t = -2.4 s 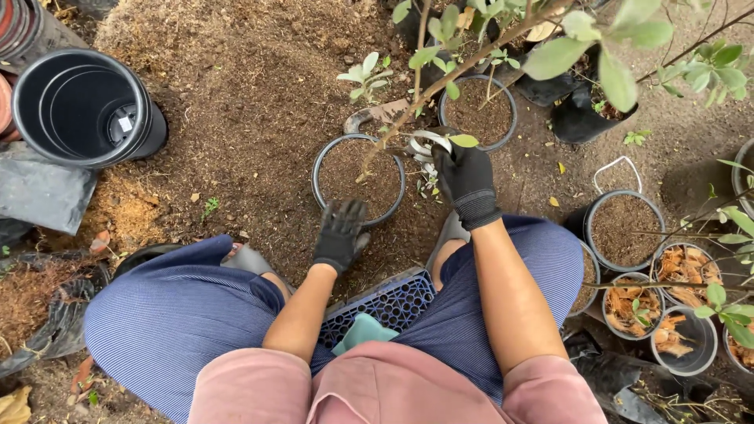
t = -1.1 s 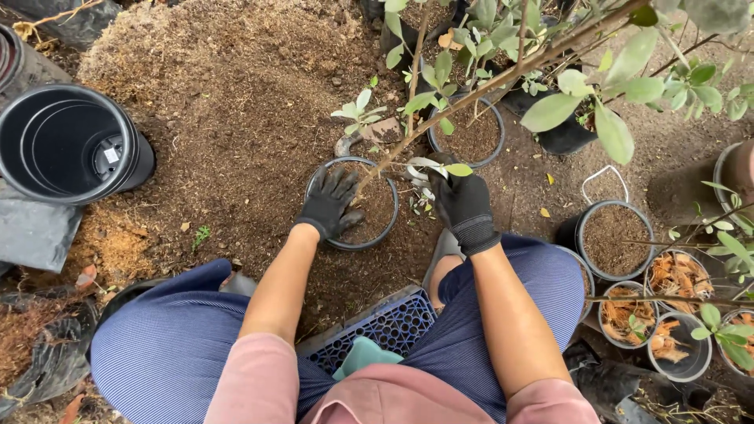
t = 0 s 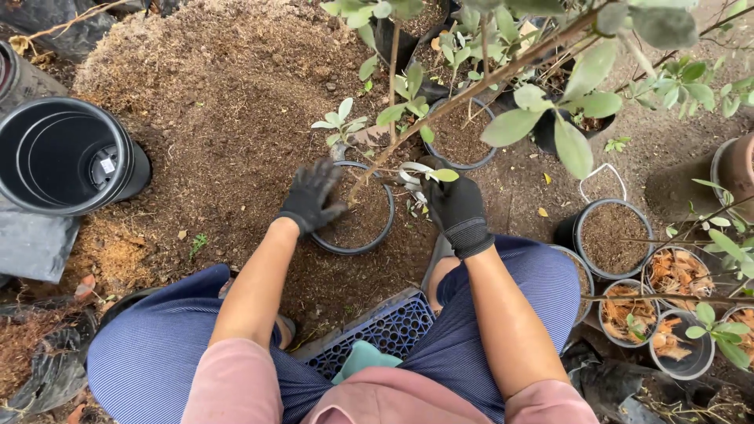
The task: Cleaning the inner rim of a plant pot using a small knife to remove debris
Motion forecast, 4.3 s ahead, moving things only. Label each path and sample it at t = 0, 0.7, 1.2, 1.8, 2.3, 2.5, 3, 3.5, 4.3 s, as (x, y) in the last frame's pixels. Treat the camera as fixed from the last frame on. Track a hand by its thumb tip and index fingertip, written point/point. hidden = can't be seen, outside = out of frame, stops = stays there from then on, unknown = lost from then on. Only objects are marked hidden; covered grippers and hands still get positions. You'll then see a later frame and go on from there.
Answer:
small metal cutting tool with a silver loop handle: (412, 175) (412, 175) (409, 178) (428, 179) (425, 177) (418, 178) (417, 181) (418, 184) (422, 187)
left hand: (348, 207)/(343, 167) (357, 198)/(367, 173) (357, 233)/(346, 200) (396, 202)/(369, 178) (399, 220)/(391, 186) (399, 223)/(397, 196) (375, 251)/(391, 226) (348, 253)/(363, 226) (358, 209)/(379, 196)
right hand: (433, 183)/(436, 179) (425, 181)/(427, 164) (425, 183)/(431, 170) (444, 180)/(446, 160) (439, 181)/(444, 159) (434, 183)/(443, 160) (438, 181)/(445, 188) stops

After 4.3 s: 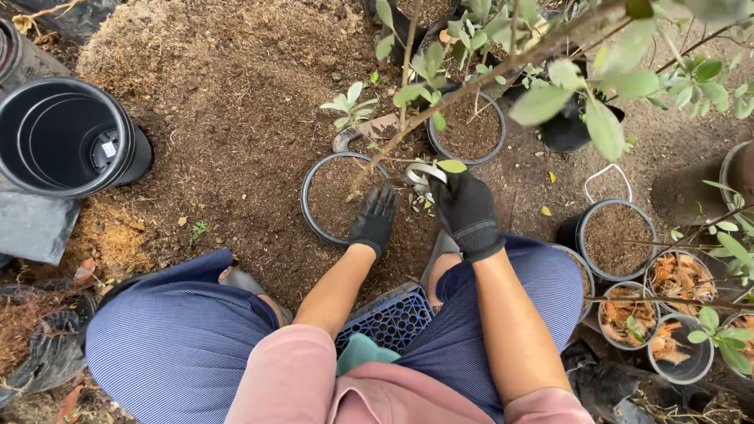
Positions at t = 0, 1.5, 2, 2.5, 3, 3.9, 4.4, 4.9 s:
small metal cutting tool with a silver loop handle: (421, 177) (404, 175) (386, 176) (394, 173) (398, 175) (401, 170) (394, 172) (394, 164)
left hand: (357, 199)/(378, 186) (396, 239)/(394, 197) (341, 250)/(339, 213) (352, 243)/(347, 184) (349, 235)/(335, 181) (366, 165)/(350, 139) (359, 156)/(345, 142) (325, 146)/(322, 152)
right hand: (436, 176)/(443, 176) (417, 177)/(421, 167) (399, 176)/(400, 173) (407, 169)/(402, 158) (413, 180)/(416, 168) (412, 173)/(420, 166) (410, 174)/(417, 166) (407, 173)/(414, 168)

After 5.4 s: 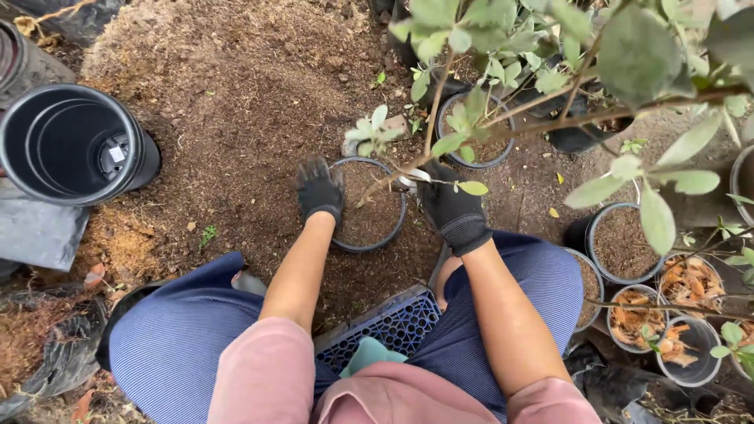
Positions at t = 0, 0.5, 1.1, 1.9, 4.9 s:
small metal cutting tool with a silver loop handle: (411, 179) (414, 184) (425, 189) (446, 187) (426, 193)
left hand: (339, 170)/(320, 157) (352, 205)/(341, 182) (390, 245)/(382, 210) (415, 218)/(397, 176) (401, 257)/(410, 228)
right hand: (418, 181)/(424, 169) (427, 185)/(421, 171) (444, 192)/(445, 187) (460, 188)/(461, 178) (438, 192)/(440, 181)

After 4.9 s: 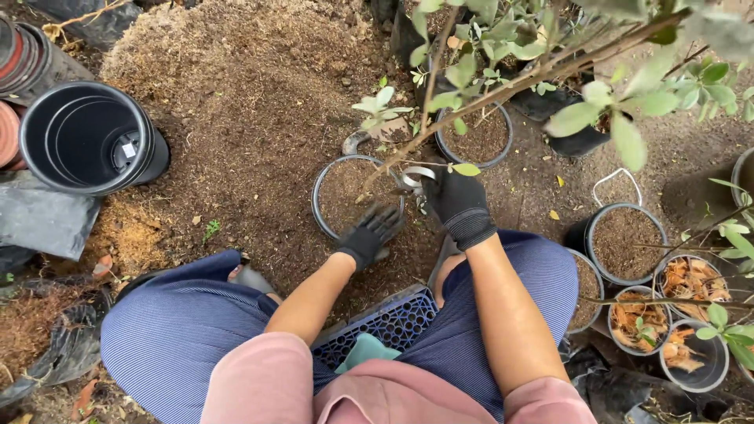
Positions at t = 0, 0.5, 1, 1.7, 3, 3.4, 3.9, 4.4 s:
small metal cutting tool with a silver loop handle: (413, 179) (422, 169) (418, 171) (426, 169) (433, 170) (444, 169) (437, 170) (430, 173)
left hand: (394, 249)/(403, 220) (340, 182)/(322, 158) (353, 187)/(353, 160) (361, 187)/(365, 162) (409, 223)/(399, 185) (410, 200)/(386, 166) (408, 202)/(395, 169) (406, 236)/(402, 199)
right hand: (425, 177)/(427, 168) (434, 173)/(442, 168) (429, 174)/(438, 170) (437, 170)/(443, 167) (446, 170)/(456, 154) (458, 170)/(458, 150) (451, 174)/(457, 153) (445, 178)/(453, 180)

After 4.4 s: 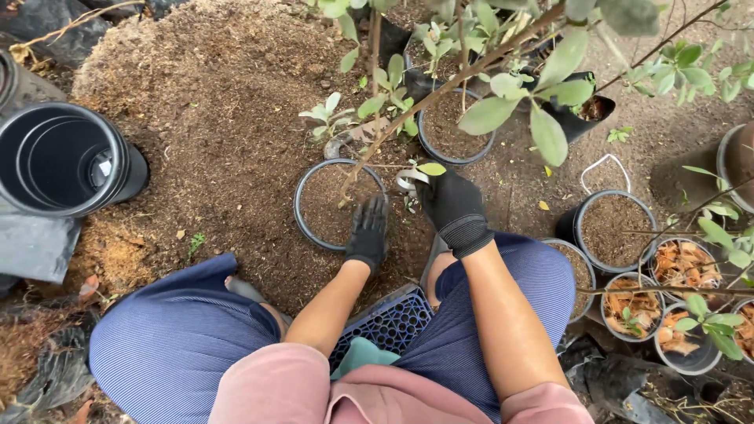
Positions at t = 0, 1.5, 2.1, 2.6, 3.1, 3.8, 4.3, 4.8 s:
small metal cutting tool with a silver loop handle: (409, 180) (394, 186) (391, 184) (395, 189) (401, 180) (401, 189) (408, 194) (357, 242)
left hand: (394, 242)/(388, 204) (303, 203)/(301, 209) (337, 217)/(314, 195) (349, 242)/(321, 194) (349, 250)/(375, 229) (367, 257)/(387, 231) (381, 247)/(384, 222) (317, 218)/(314, 222)
right hand: (424, 185)/(433, 186) (409, 181)/(403, 168) (405, 185)/(402, 172) (406, 187)/(404, 180) (414, 183)/(412, 170) (410, 188)/(415, 177) (417, 195)/(420, 183) (360, 241)/(362, 229)

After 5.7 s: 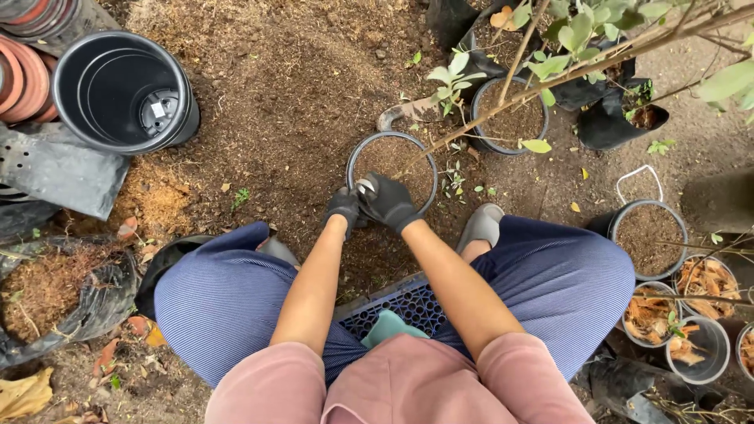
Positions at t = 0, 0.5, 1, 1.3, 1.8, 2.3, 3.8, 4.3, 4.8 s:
small metal cutting tool with a silver loop handle: (364, 190) (378, 190) (368, 180) (358, 163) (368, 173) (372, 200) (462, 197) (465, 171) (458, 166)
left hand: (360, 187)/(359, 192) (356, 186)/(356, 191) (357, 181)/(353, 179) (357, 183)/(357, 184) (360, 181)/(358, 181) (357, 184)/(355, 183) (336, 176)/(342, 181) (346, 157)/(356, 130) (348, 147)/(344, 142)
right hand: (361, 192)/(363, 184) (378, 188)/(378, 183) (365, 182)/(370, 177) (354, 160)/(361, 162) (362, 174)/(366, 170) (369, 206)/(375, 197) (468, 205)/(462, 189) (466, 182)/(462, 163) (460, 172)/(460, 159)

